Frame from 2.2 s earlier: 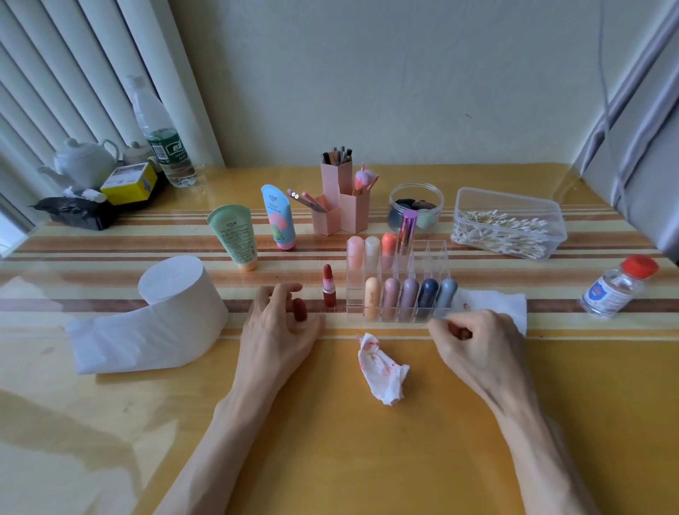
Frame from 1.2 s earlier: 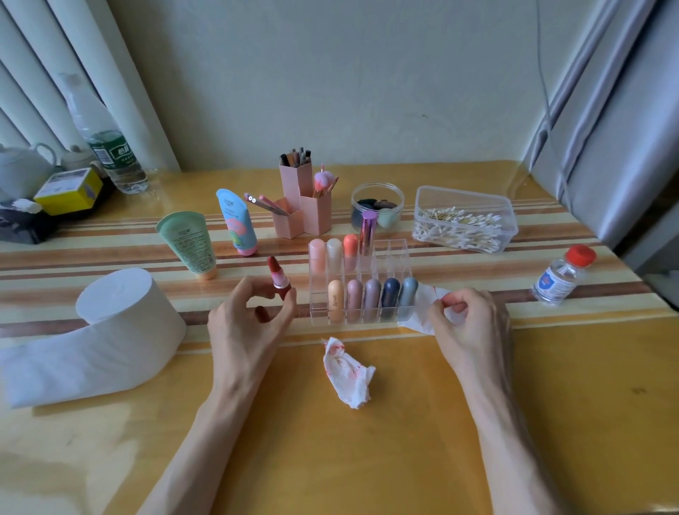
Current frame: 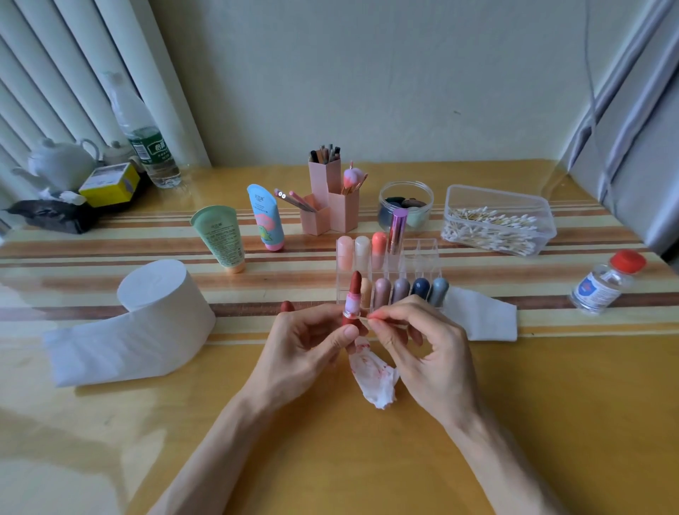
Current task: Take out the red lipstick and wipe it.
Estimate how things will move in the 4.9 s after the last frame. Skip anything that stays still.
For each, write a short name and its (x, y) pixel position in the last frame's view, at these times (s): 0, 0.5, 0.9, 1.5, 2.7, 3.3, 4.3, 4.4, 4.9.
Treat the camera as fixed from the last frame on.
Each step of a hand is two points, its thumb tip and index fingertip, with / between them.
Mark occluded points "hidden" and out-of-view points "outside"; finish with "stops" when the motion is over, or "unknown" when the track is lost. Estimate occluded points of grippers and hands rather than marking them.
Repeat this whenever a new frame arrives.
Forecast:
left hand: (354, 328)/(362, 322) (357, 333)/(359, 304) (354, 330)/(355, 314) (346, 323)/(347, 312) (361, 327)/(363, 316) (355, 329)/(355, 310) (351, 329)/(342, 317) (351, 328)/(343, 317) (351, 328)/(349, 318)

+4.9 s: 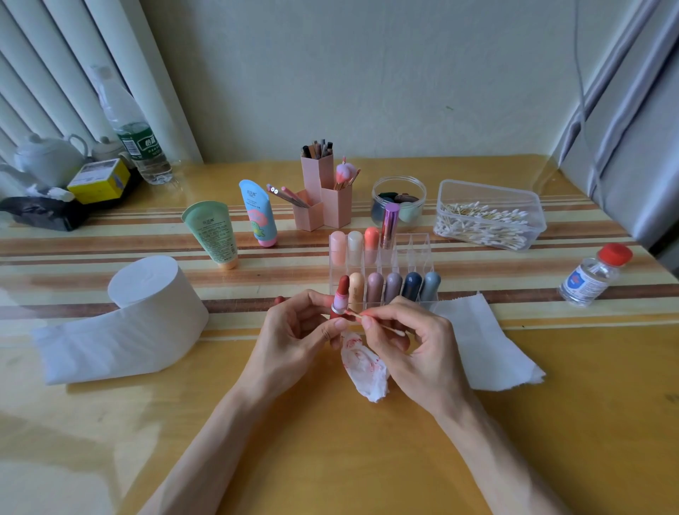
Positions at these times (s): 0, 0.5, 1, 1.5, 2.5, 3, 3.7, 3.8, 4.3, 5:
red lipstick: (341, 303) (345, 301) (337, 303) (335, 301) (317, 284) stops
red lipstick cap: (279, 301) (279, 301) (279, 301) (279, 301) (279, 301) (300, 308) (329, 317) stops
cotton swab: (363, 316) (377, 321) (378, 323) (382, 320) (385, 315) (385, 315) (369, 323) (368, 323) (349, 328) (370, 330)
left hand: (344, 322)/(343, 312) (344, 320)/(348, 313) (346, 324)/(353, 311) (344, 322)/(351, 299) (323, 305)/(316, 292) (286, 301)/(282, 298) (318, 312)/(327, 315) (317, 310)/(327, 313) stops
right hand: (367, 323)/(363, 317) (371, 320)/(365, 318) (367, 322)/(362, 320) (372, 316)/(366, 315) (375, 314)/(371, 317) (376, 314)/(370, 314) (365, 320)/(365, 314) (362, 321)/(363, 319) (356, 326)/(355, 329) (362, 321)/(361, 327)

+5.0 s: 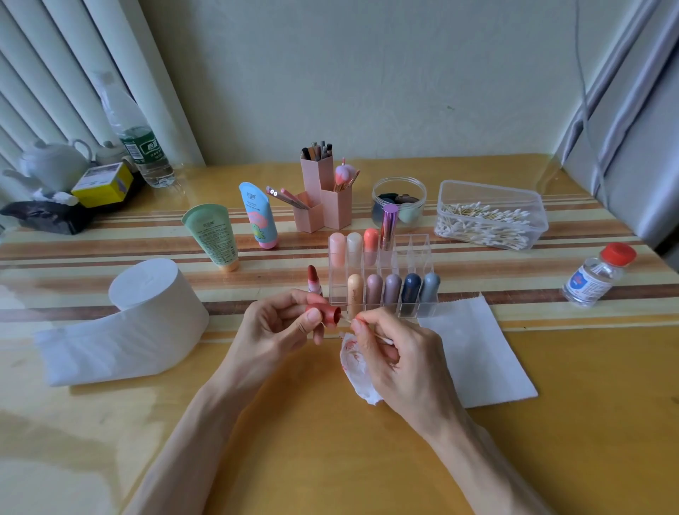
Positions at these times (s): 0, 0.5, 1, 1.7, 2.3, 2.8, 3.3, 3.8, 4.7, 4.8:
red lipstick cap: (327, 314) (329, 317) (329, 316) (328, 317) (332, 321) (327, 308) (323, 309) (285, 295) (283, 298) (270, 293)
cotton swab: (368, 332) (352, 324) (357, 320) (348, 325) (351, 327) (354, 323) (473, 282) hidden hidden hidden
left hand: (320, 310)/(329, 312) (322, 316)/(329, 313) (321, 315)/(328, 312) (321, 316)/(327, 310) (327, 323)/(331, 313) (321, 311)/(324, 307) (320, 320)/(333, 313) (290, 306)/(307, 293) (319, 284)/(319, 278) (309, 276)/(311, 276)
right hand: (360, 323)/(360, 329) (364, 322)/(362, 327) (368, 318)/(365, 324) (361, 323)/(355, 331) (360, 322)/(356, 329) (365, 320)/(360, 327) (473, 286)/(474, 294) (447, 308)/(461, 305) (454, 283)/(451, 287) (450, 285)/(441, 291)

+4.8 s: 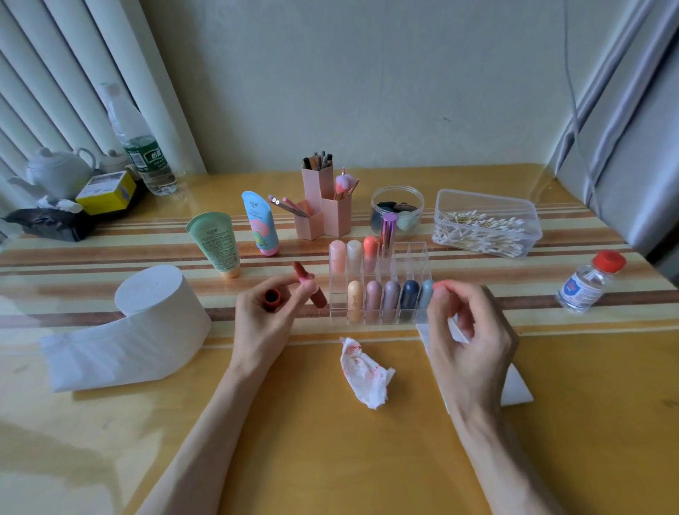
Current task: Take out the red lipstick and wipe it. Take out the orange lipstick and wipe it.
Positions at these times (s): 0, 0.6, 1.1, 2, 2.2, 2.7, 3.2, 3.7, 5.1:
red lipstick: (310, 286) (339, 301) (339, 307) (363, 305) (365, 311) (364, 319) (353, 310) (342, 306) (341, 311)
red lipstick cap: (273, 299) (290, 321) (286, 318) (327, 306) (326, 306) (331, 310) (328, 297) (341, 289) (342, 291)
orange lipstick in pink tube: (337, 265) (337, 265) (337, 265) (337, 265) (337, 265) (337, 265) (337, 265) (337, 265) (331, 237)
translucent pink lipstick cap: (337, 250) (337, 250) (337, 250) (337, 250) (337, 250) (337, 250) (337, 250) (337, 250) (321, 221)
left hand: (310, 282)/(312, 282) (342, 309)/(345, 309) (337, 301)/(331, 316) (326, 310)/(338, 275) (331, 315)/(327, 300) (337, 321)/(331, 314) (330, 308)/(331, 288) (339, 304)/(341, 262) (330, 227)/(325, 221)
right hand: (448, 292)/(439, 297) (350, 322)/(343, 311) (347, 322)/(343, 306) (368, 319)/(369, 296) (365, 323)/(366, 302) (358, 331)/(361, 310) (355, 326)/(361, 299) (389, 310)/(389, 311) (439, 298)/(433, 336)

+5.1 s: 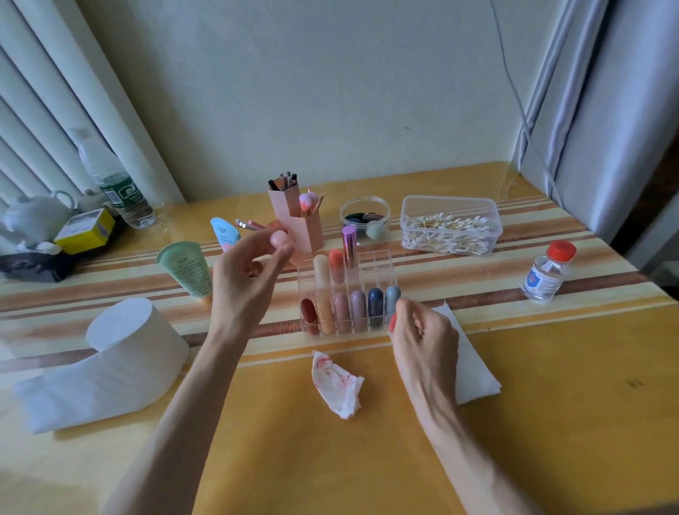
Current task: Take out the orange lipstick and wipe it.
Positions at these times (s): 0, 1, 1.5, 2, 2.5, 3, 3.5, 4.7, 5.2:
orange lipstick in pink tube: (292, 255) (337, 316) (334, 315) (326, 324) (316, 326) (311, 324) (291, 316) (334, 328) (317, 312)
translucent pink lipstick cap: (280, 240) (271, 316) (261, 332) stops
crumpled lipstick-stained wipe: (336, 385) (336, 385) (336, 385) (336, 385) (336, 385) (336, 385) (336, 385) (360, 321) (337, 325)
left hand: (289, 245)/(286, 240) (279, 319)/(276, 310) (279, 332)/(265, 306) (317, 328)/(324, 321) (306, 329)/(318, 324) (304, 324)/(317, 317) (280, 308)/(299, 315) (326, 355)/(327, 335) (312, 327)/(315, 323)
right hand: (402, 302)/(400, 340) (340, 325)/(337, 306) (337, 329)/(336, 309) (333, 330)/(332, 324) (334, 328)/(320, 333) (338, 325)/(318, 340) (332, 337)/(339, 351) (355, 317)/(369, 317) (358, 307)/(332, 310)

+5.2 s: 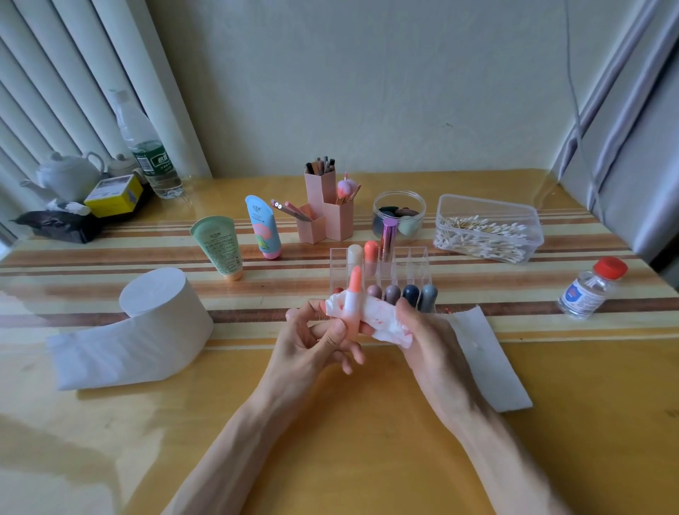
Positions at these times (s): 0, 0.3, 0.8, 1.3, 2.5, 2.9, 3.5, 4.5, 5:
orange lipstick in pink tube: (353, 303) (362, 317) (369, 336) (370, 321) (383, 306) (384, 306) (382, 308) stops
crumpled lipstick-stained wipe: (372, 317) (372, 326) (372, 350) (373, 338) (383, 327) stops
left hand: (352, 317)/(346, 313) (354, 331)/(352, 322) (355, 345)/(367, 351) (363, 341)/(352, 325) (366, 342)/(364, 337) (366, 338)/(368, 334) (365, 333)/(362, 326) (363, 327)/(373, 332) (365, 337)/(365, 336)
right hand: (398, 302)/(369, 302) (381, 324)/(366, 322) (369, 344)/(358, 355) (367, 331)/(351, 334) (380, 316)/(360, 305) (383, 314)/(362, 304) (380, 318)/(363, 315) (378, 318)/(363, 315) (375, 317)/(358, 314)

